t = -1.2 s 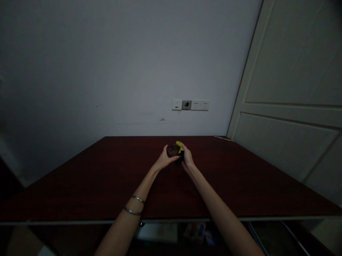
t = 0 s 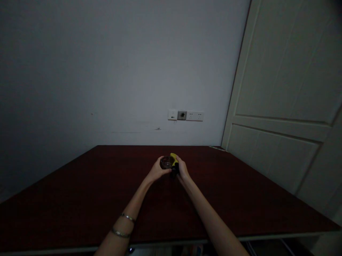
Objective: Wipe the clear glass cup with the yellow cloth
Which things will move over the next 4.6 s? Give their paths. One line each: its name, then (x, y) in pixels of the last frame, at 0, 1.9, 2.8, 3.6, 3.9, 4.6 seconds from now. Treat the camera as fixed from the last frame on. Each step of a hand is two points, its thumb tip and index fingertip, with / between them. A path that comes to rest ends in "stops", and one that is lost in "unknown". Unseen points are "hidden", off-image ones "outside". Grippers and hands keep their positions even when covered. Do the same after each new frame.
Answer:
clear glass cup: (167, 163) (169, 164) (165, 159) (165, 163) (164, 167) (158, 165)
yellow and black cloth: (175, 163) hidden hidden (168, 150) (163, 158) (163, 163)
left hand: (171, 170)/(166, 157) (172, 174)/(169, 155) (167, 164)/(163, 155) (159, 156)/(167, 158) (158, 156)/(168, 161) (150, 159)/(158, 159)

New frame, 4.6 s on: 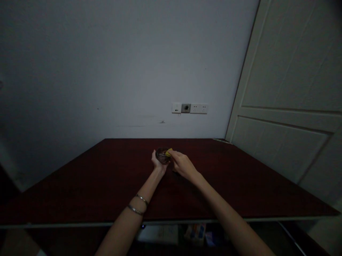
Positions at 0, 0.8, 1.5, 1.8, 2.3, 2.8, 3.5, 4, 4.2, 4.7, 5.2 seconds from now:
clear glass cup: (163, 156) (166, 156) (166, 159) (166, 159) (165, 156) (160, 154) (164, 155) (166, 154) (169, 152) (173, 152) (203, 154)
yellow and black cloth: (168, 154) (172, 145) (163, 151) (162, 156) (176, 154) (170, 167) (179, 170) stops
left hand: (155, 151)/(163, 151) (158, 150)/(167, 151) (160, 152)/(166, 151) (159, 151)/(165, 152) (159, 150)/(169, 151) (154, 150)/(165, 148) (159, 149)/(165, 148) (159, 147)/(168, 149) (161, 145)/(168, 148) (167, 159)/(169, 150) (200, 160)/(201, 154)
right hand: (174, 159)/(166, 153) (176, 148)/(170, 143) (171, 158)/(160, 154) (171, 161)/(160, 161) (188, 159)/(174, 158) (175, 170)/(168, 169) (166, 162)/(171, 141) (166, 161)/(172, 142) (169, 158)/(175, 143) (174, 159)/(177, 143) (205, 160)/(203, 145)

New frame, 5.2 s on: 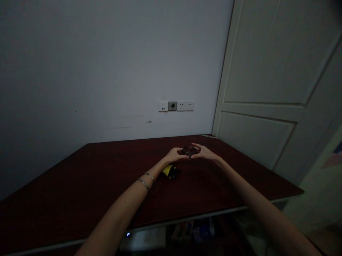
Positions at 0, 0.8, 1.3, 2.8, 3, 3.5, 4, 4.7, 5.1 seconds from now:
clear glass cup: (189, 151) (197, 156) (197, 158) stops
left hand: (187, 158)/(188, 151) (196, 163)/(194, 156) (197, 164)/(192, 156) (183, 158)/(177, 150) (167, 155)/(164, 150) (148, 161)/(145, 157) stops
right hand: (192, 157)/(190, 143) (200, 163)/(197, 148) (200, 164)/(197, 149) (197, 152)/(197, 138) (188, 145)/(189, 136) (163, 156)/(164, 149) (164, 158)/(163, 154) (166, 157)/(163, 155) (166, 155)/(164, 152)

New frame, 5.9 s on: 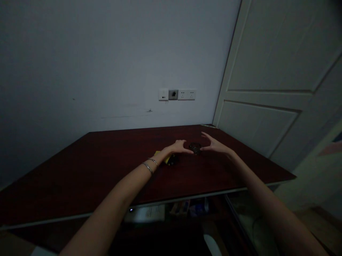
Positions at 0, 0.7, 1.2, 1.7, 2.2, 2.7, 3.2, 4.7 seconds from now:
clear glass cup: (195, 149) (195, 148) (195, 147) (174, 139) (134, 147) (126, 152) (123, 154) (121, 155)
left hand: (192, 153)/(186, 142) (193, 153)/(189, 144) (194, 153)/(192, 147) (170, 144)/(172, 138) (130, 152)/(135, 145) (122, 158)/(128, 151) (119, 160)/(125, 152) (156, 148)/(159, 148)
right hand: (201, 149)/(201, 132) (199, 154)/(199, 138) (199, 153)/(200, 138) (176, 145)/(181, 128) (136, 152)/(143, 134) (128, 158)/(134, 139) (125, 160)/(132, 141) (177, 149)/(174, 147)

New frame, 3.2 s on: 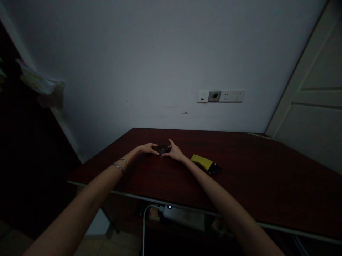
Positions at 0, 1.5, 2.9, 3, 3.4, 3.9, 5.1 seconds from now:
yellow and black cloth: (205, 164) (205, 164) (210, 166) (211, 166) (210, 159) (203, 150) (156, 167)
left hand: (158, 155)/(162, 149) (193, 150)/(196, 150) (203, 168)/(207, 163) (203, 165)/(207, 163) (204, 145)/(204, 148) (197, 138)/(200, 137) (145, 162)/(137, 167)
right hand: (163, 156)/(169, 139) (218, 155)/(214, 152) (214, 164)/(208, 158) (214, 164)/(209, 158) (211, 148)/(209, 137) (206, 133)/(205, 130) (173, 160)/(172, 160)

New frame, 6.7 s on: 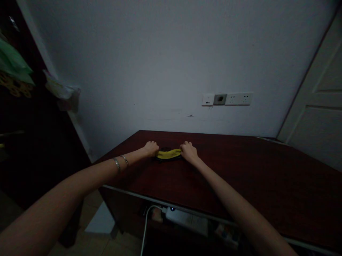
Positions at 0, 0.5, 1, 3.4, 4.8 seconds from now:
clear glass cup: (166, 150) (166, 150) (166, 150) (202, 155) (201, 155)
yellow and black cloth: (169, 154) (167, 155) (166, 155) (201, 161) (200, 162)
left hand: (155, 154)/(156, 152) (160, 151)/(158, 151) (157, 143)/(161, 147) (194, 144)/(197, 148) unknown
right hand: (183, 150)/(181, 150) (177, 149)/(175, 146) (174, 142)/(171, 143) (212, 147)/(208, 149) (209, 154)/(208, 150)

